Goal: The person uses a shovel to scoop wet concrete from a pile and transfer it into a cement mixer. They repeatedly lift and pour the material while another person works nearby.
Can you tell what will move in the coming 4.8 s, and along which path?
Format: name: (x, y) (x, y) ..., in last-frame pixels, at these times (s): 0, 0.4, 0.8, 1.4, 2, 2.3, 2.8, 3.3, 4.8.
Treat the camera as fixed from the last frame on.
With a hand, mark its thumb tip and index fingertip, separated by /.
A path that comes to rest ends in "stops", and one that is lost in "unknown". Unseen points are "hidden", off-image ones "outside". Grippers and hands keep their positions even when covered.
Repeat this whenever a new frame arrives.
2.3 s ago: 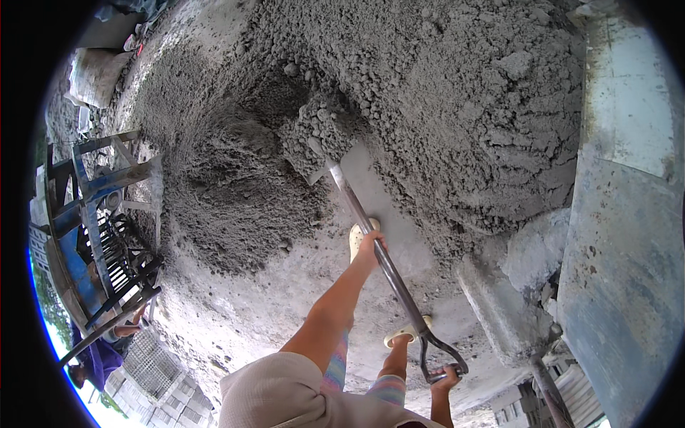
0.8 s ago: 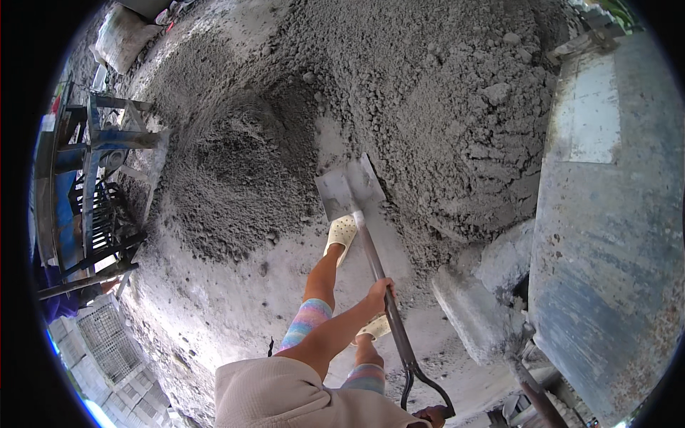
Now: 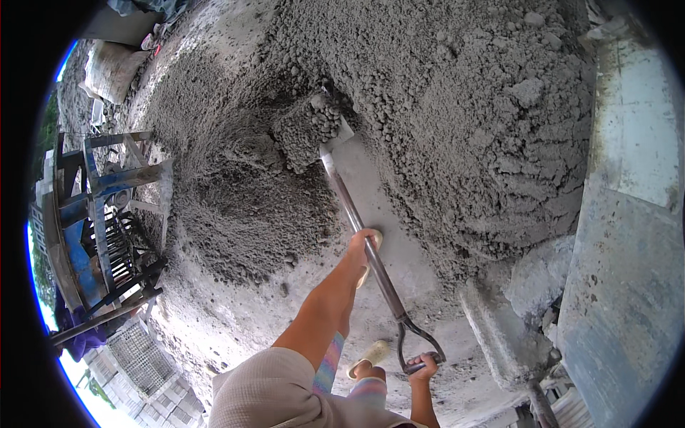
metal shovel with D-handle: (356, 223) (362, 300) (304, 379) outside outside outside (221, 389) (248, 408) (272, 399)
left hand: (371, 230)/(369, 235) (383, 313)/(381, 317) (282, 325)/(285, 328) (263, 426)/(280, 416) (181, 411)/(193, 416) (165, 385)/(176, 393) (220, 346)/(226, 351) (269, 369)/(272, 371) (283, 401)/(283, 402)
right hand: (423, 355)/(427, 354) (430, 413)/(435, 411) outside outside unknown

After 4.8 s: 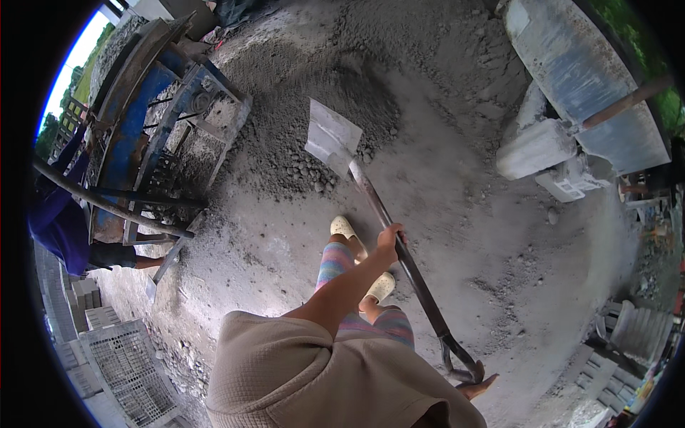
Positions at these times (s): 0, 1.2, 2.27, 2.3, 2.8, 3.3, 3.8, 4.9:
metal shovel with D-handle: (387, 225) (337, 183) (159, 10) (160, 5) (373, 51) (381, 202) (333, 208) (315, 215)
left hand: (401, 226)/(399, 231) (348, 192)/(345, 193) (142, 13)/(143, 16) (149, 6)/(151, 9) (384, 41)/(385, 49) (383, 194)/(382, 198) (331, 201)/(331, 205) (321, 212)/(320, 217)
right hand: (495, 377)/(478, 365) (405, 320)/(384, 321) (198, 25)/(221, 18) (218, 20)/(239, 19) (543, 258)/(525, 257) (525, 323)/(516, 324) (413, 252)/(419, 255) (406, 275)/(409, 277)

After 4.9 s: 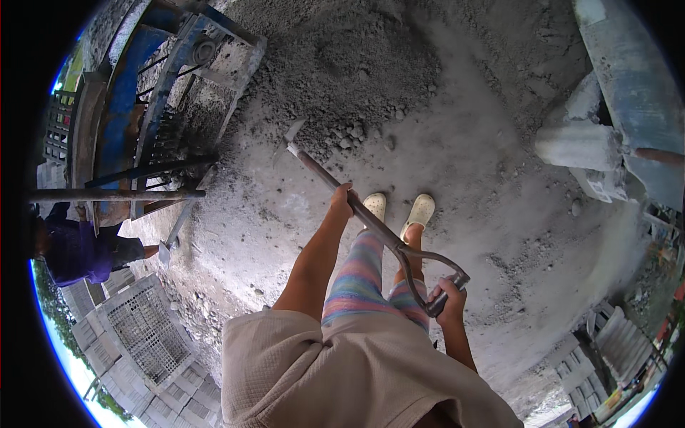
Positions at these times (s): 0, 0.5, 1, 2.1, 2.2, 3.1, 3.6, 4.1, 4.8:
metal shovel with D-handle: (348, 197) (379, 215) (387, 240) (414, 223) (429, 229) (433, 245) (455, 210) (448, 233) (453, 221)
left hand: (351, 183)/(349, 190) (391, 208)/(388, 216) (406, 244)/(404, 248) (413, 202)/(410, 206) (426, 211)/(423, 214) (426, 231)/(425, 235) (458, 210)/(450, 212) (455, 237)/(441, 237) (450, 223)/(442, 224)
right hand: (443, 284)/(445, 285) (468, 330)/(471, 329) (462, 366)/(464, 367) (479, 305)/(481, 305) (497, 302)/(498, 305) (515, 306)/(517, 304) (512, 314)/(513, 315) (512, 332)/(511, 336) (505, 321)/(507, 324)

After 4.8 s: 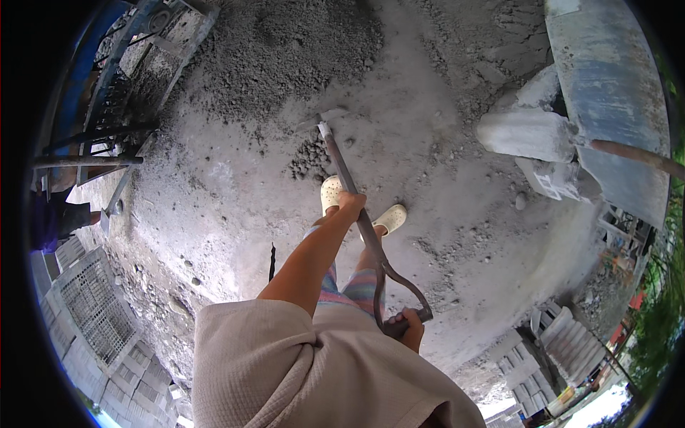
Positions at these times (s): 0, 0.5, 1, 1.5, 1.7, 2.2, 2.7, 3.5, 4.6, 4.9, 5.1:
metal shovel with D-handle: (352, 193) (335, 209) (387, 154) (450, 96) (418, 104) (321, 177) (281, 260) (294, 314) (254, 333) (284, 283) (284, 250)
left hand: (358, 196)/(350, 198) (339, 199)/(343, 206) (378, 144)/(379, 146) (455, 89)/(456, 93) (419, 96)/(421, 101) (319, 169)/(321, 172) (284, 247)/(285, 250) (296, 305)/(296, 304) (259, 304)/(258, 309) (297, 262)/(298, 263) (296, 231)/(298, 233)
right hand: (405, 309)/(409, 312) (473, 331)/(469, 341) (566, 188)/(560, 187) (574, 67)/(575, 66) (535, 58)/(537, 57) (421, 129)/(424, 126) (393, 204)/(397, 201) (369, 306)/(373, 304) (339, 376)/(344, 370) (383, 343)/(392, 338) (374, 300)/(382, 292)

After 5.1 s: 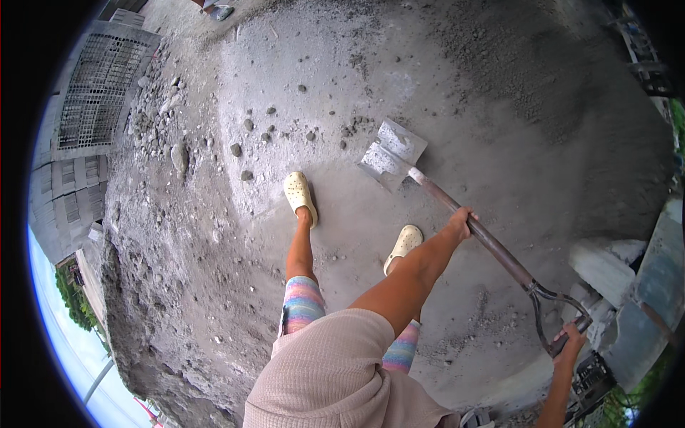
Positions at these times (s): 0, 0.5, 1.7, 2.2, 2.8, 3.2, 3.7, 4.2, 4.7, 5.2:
metal shovel with D-handle: (462, 215) (287, 155) (317, 274) (136, 195) (196, 258) (243, 238) (480, 198) (623, 173) (664, 114) hidden
left hand: (469, 208)/(468, 211) (303, 147)/(302, 150) (336, 264)/(334, 267) (154, 173)/(152, 178) (214, 216)/(210, 219) (245, 162)/(241, 173) (421, 132)/(422, 145) (580, 125)/(580, 129) (604, 75)/(607, 84) (631, 71)/(635, 73)
right hand: (566, 325)/(572, 321) (377, 218)/(388, 215) (381, 396)/(391, 396) (146, 259)/(150, 261) (216, 349)/(231, 341) (350, 368)/(372, 362) (564, 298)/(571, 290) (649, 256)/(653, 259) unknown

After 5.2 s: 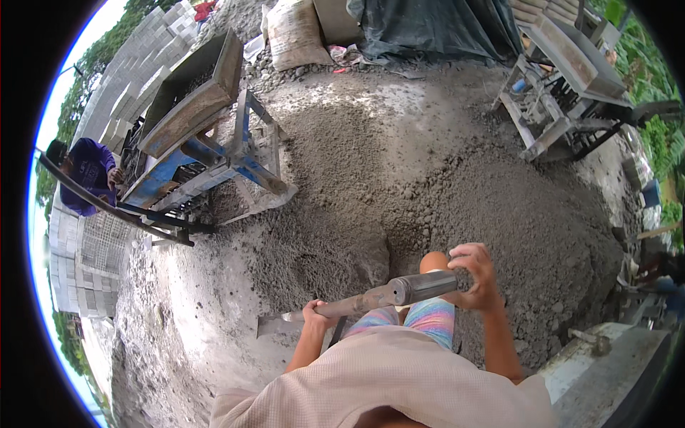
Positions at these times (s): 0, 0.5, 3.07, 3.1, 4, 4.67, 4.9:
metal shovel with D-handle: (337, 308) (337, 252) (365, 96) (364, 95) (369, 83) (353, 66) (354, 77)
left hand: (316, 298)/(315, 302) (331, 249)/(332, 247) (366, 91)/(370, 89) (366, 90)/(370, 89) (368, 78)/(372, 76) (346, 67)/(346, 63) (349, 76)/(351, 75)
right hand: (441, 287)/(456, 267) (454, 92)/(461, 91) (225, 59)/(217, 47) (226, 60)/(218, 48) (222, 63)/(213, 55) (260, 49)/(248, 51) (325, 30)/(339, 39)

